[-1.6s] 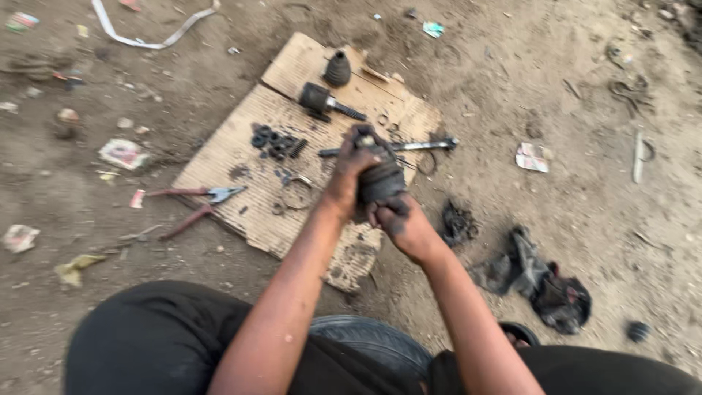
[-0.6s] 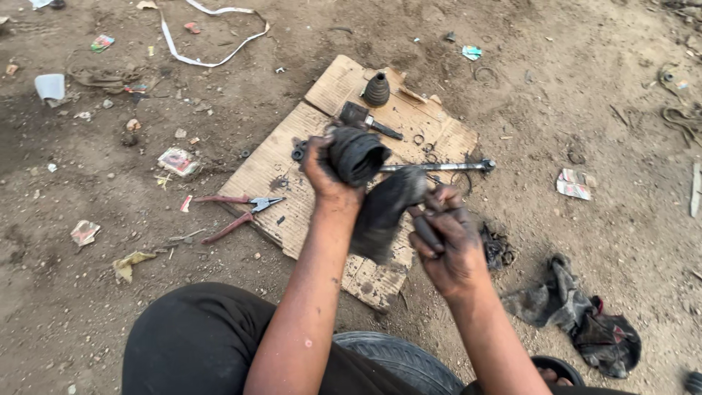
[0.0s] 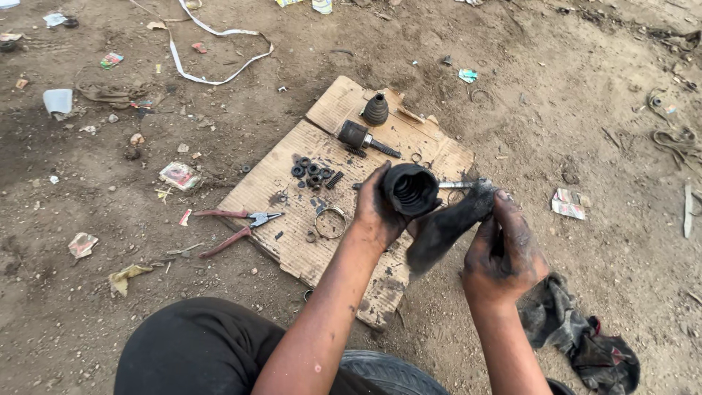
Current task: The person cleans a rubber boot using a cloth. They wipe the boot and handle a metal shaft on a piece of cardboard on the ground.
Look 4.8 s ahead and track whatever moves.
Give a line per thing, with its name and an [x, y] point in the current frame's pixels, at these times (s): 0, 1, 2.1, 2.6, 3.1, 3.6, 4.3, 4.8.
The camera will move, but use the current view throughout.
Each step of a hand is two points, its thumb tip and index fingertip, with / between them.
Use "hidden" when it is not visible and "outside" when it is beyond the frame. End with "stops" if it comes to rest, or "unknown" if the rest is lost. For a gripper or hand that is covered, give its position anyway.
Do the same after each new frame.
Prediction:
black ribbed rubber boot with metal clamp: [410, 189] [430, 191] [427, 193] [411, 184] [418, 213] [429, 219] [412, 204] [435, 217]
dark greasy cloth: [448, 228] [452, 230] [437, 224] [421, 229] [461, 214] [469, 194] [455, 192] [464, 197]
left hand: [383, 164]/[413, 163] [448, 215]/[443, 151] [433, 200]/[436, 146] [434, 196]/[411, 145] [425, 195]/[440, 173] [423, 195]/[439, 189] [408, 178]/[420, 177] [436, 205]/[426, 176]
right hand: [494, 212]/[500, 199] [484, 212]/[480, 198] [433, 234]/[439, 191] [457, 217]/[491, 168] [537, 200]/[503, 189] [512, 210]/[491, 175] [502, 202]/[477, 191] [477, 211]/[476, 200]

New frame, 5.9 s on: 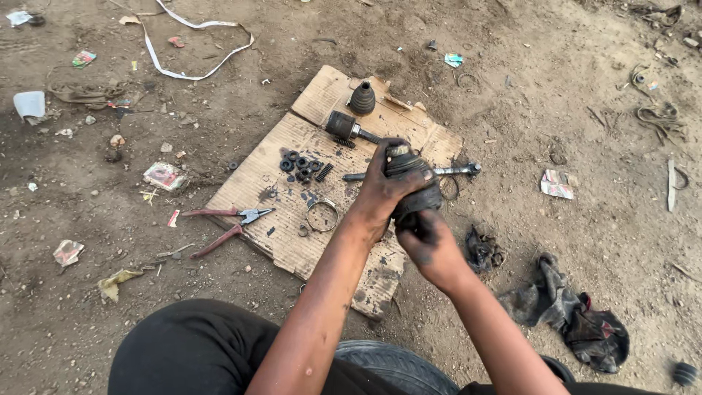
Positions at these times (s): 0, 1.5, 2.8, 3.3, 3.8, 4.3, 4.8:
black ribbed rubber boot with metal clamp: [411, 179] [417, 194] [400, 180] [320, 162] [356, 171] [363, 175] [396, 195]
dark greasy cloth: [410, 221] [419, 224] [410, 208] [403, 190] [460, 179] [459, 186] [451, 188]
left hand: [424, 176]/[407, 143] [439, 182]/[424, 170] [399, 154]/[400, 152] [298, 134]/[311, 136] [329, 145]/[347, 144] [339, 149]/[358, 150] [404, 178]/[413, 172]
right hand: [401, 235]/[398, 223] [400, 240]/[401, 228] [404, 225]/[408, 207] [442, 204]/[441, 197] [499, 187]/[489, 187] [496, 194]/[484, 193] [477, 193]/[466, 188]

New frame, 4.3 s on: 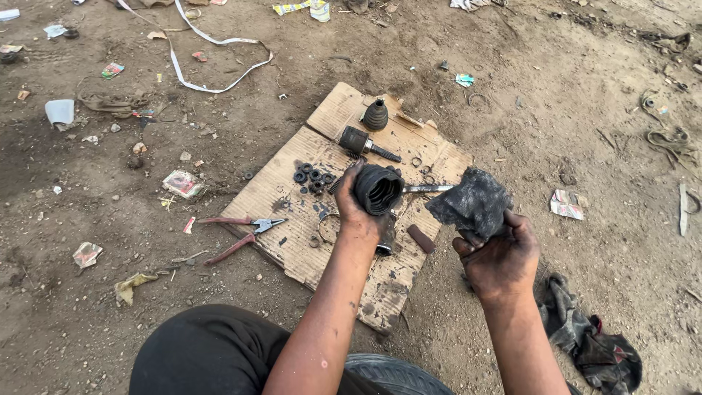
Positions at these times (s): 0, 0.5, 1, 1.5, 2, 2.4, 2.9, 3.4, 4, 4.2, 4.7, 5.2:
black ribbed rubber boot with metal clamp: [377, 190] [410, 211] [405, 207] [366, 186] [378, 193] [403, 213] [404, 208] [433, 207] [419, 220] [408, 215] [427, 206] [374, 177]
dark greasy cloth: [472, 204] [463, 206] [446, 223] [440, 208] [515, 227] [398, 238] [448, 235] [409, 254] [404, 268] [396, 264] [465, 242] [423, 225]
left hand: [356, 164]/[373, 166] [419, 195]/[427, 189] [407, 186]/[416, 185] [352, 157]/[366, 157] [366, 161]/[375, 167] [407, 185]/[403, 188] [395, 192]/[423, 188] [461, 216]/[426, 178] [437, 207]/[427, 201] [399, 199]/[426, 188] [441, 198]/[438, 198] [344, 155]/[371, 156]
right hand: [508, 213]/[496, 212] [489, 211]/[477, 206] [465, 223]/[465, 208] [478, 236]/[479, 245] [528, 208]/[521, 207] [412, 262]/[403, 228] [409, 271]/[399, 245] [418, 258]/[426, 254] [409, 258]/[404, 245] [407, 258]/[397, 245] [422, 236]/[417, 226] [464, 231]/[458, 203]

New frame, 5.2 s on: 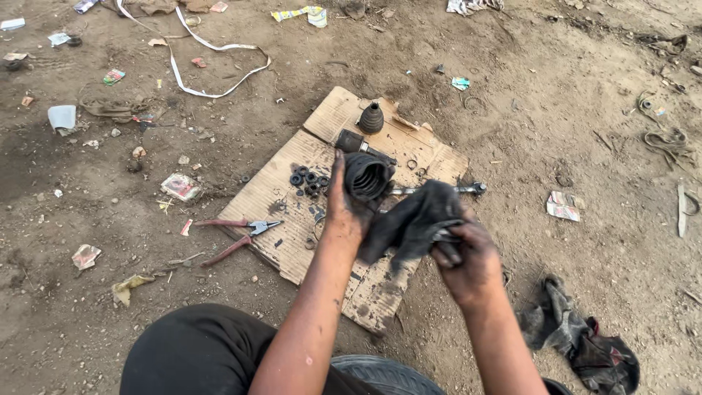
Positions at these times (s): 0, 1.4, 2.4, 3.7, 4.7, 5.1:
black ribbed rubber boot with metal clamp: [366, 177] [406, 187] [396, 176] [382, 176] [402, 181] [409, 196]
dark greasy cloth: [414, 223] [402, 246] [403, 222] [399, 229] [421, 235] [408, 251]
left hand: [336, 155]/[363, 156] [393, 168]/[408, 166] [369, 152]/[411, 157] [354, 155]/[393, 156] [379, 158]/[414, 166] [404, 175]/[418, 176]
right hand: [454, 228]/[448, 201] [416, 253]/[406, 223] [415, 237]/[411, 209] [419, 240]/[423, 229] [482, 221]/[485, 185] [474, 219]/[469, 197]

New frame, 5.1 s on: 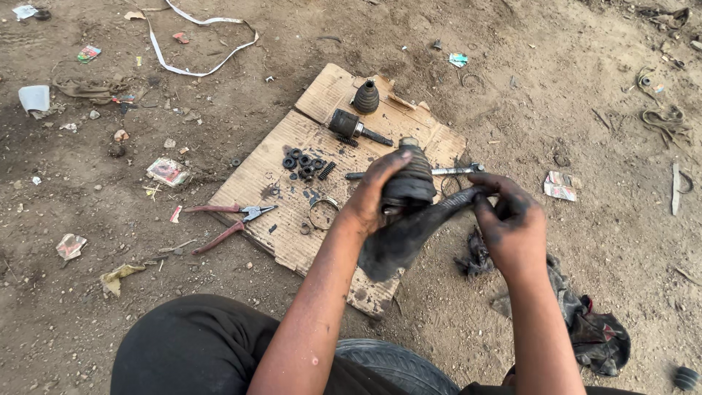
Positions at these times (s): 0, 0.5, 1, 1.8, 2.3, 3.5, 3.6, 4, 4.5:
black ribbed rubber boot with metal clamp: [408, 179] [379, 159] [379, 163] [388, 167] [390, 167] [394, 175] [398, 177] [387, 175] [381, 175]
dark greasy cloth: [408, 236] [473, 224] [450, 209] [484, 205] [482, 222] [405, 235] [397, 235] [411, 232] [452, 232]
left hand: [404, 156]/[418, 157] [351, 134]/[385, 136] [352, 138]/[381, 139] [363, 141]/[389, 143] [361, 144]/[396, 144] [360, 167]/[395, 154] [364, 165]/[399, 154] [357, 163]/[389, 146] [349, 162]/[378, 147]
right hand: [476, 202]/[471, 179] [481, 213]/[477, 189] [491, 208]/[491, 165] [526, 185]/[512, 175] [532, 190]/[512, 176] [414, 219]/[422, 182] [406, 218]/[430, 185] [429, 208]/[446, 181] [469, 200]/[449, 192]

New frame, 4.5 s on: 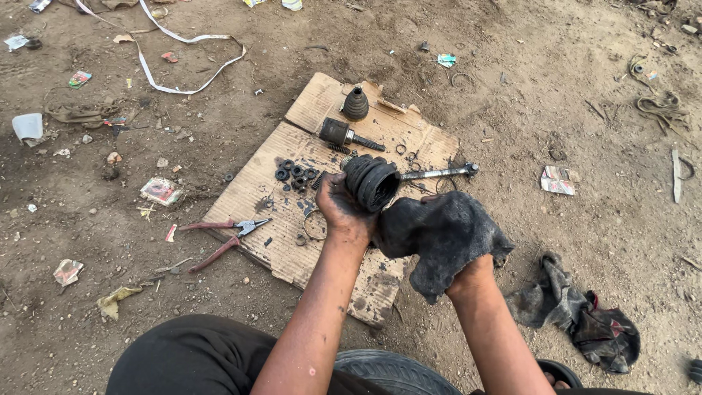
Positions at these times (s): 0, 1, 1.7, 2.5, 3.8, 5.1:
black ribbed rubber boot with metal clamp: [371, 182] [389, 190] [402, 200] [382, 182] [384, 183] [382, 177]
dark greasy cloth: [444, 236] [412, 227] [409, 236] [405, 255] [416, 212] [413, 234]
left hand: [337, 171]/[366, 154] [354, 176]/[382, 166] [401, 180]/[394, 176] [359, 159]/[373, 156] [355, 156]/[391, 155] [356, 157]/[370, 150]
right hand: [459, 203]/[439, 195] [413, 213]/[429, 200] [403, 232]/[403, 216] [425, 219]/[429, 204] [428, 204]/[438, 184] [448, 213]/[443, 195]

